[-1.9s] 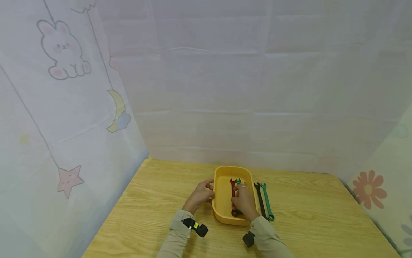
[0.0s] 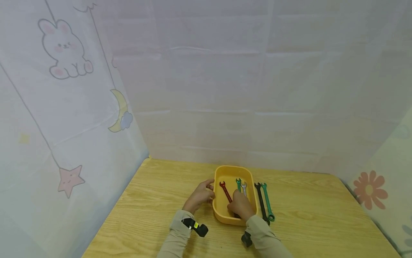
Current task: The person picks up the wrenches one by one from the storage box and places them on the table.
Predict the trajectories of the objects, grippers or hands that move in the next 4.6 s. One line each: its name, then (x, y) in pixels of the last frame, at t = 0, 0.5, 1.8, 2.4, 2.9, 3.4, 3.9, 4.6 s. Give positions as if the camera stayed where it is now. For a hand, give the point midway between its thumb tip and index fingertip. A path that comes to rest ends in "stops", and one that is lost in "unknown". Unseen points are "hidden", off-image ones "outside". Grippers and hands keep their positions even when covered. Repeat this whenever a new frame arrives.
red wrench: (229, 199) (229, 197) (229, 198) (230, 197) (232, 196) (233, 194) (235, 192) (239, 191)
right hand: (236, 204) (236, 207) (235, 205) (237, 205) (238, 201) (239, 198) (240, 197) (245, 197)

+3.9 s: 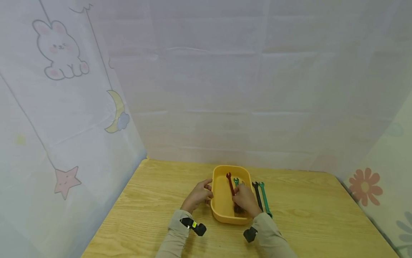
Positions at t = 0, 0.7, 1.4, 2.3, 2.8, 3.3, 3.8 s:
red wrench: (232, 191) (236, 190) (240, 189) (244, 188) (245, 188) (247, 187) (249, 188)
right hand: (238, 196) (242, 196) (245, 193) (249, 192) (249, 192) (252, 192) (254, 192)

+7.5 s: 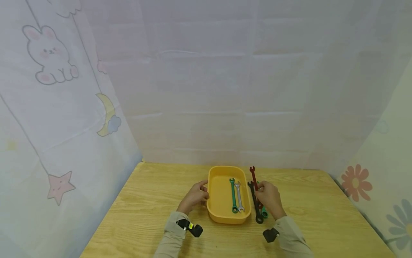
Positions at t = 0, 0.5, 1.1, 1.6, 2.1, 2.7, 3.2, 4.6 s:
red wrench: (256, 187) (259, 188) (262, 190) (264, 192) (265, 194) (266, 196) (267, 198) (268, 199)
right hand: (261, 191) (265, 192) (268, 194) (269, 196) (270, 198) (272, 200) (273, 202) (276, 205)

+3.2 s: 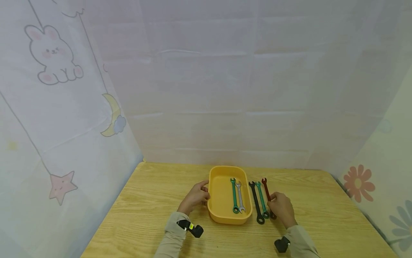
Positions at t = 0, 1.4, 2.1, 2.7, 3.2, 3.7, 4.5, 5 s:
right hand: (274, 202) (277, 205) (277, 206) (278, 201) (276, 198) (274, 194) (270, 190) (266, 189)

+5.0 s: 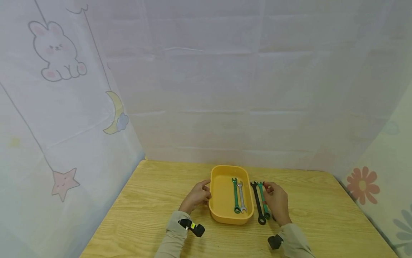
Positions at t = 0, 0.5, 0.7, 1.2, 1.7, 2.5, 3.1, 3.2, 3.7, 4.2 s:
right hand: (268, 189) (264, 188) (262, 188) (260, 188) (256, 189) stops

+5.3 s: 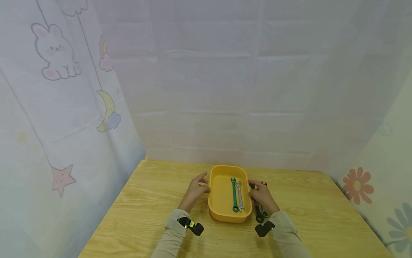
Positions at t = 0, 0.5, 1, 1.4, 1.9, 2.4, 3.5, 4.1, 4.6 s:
left hand: (213, 181) (216, 181) (220, 181) (225, 182) (226, 182) (228, 182) (231, 184) (233, 188) (235, 189)

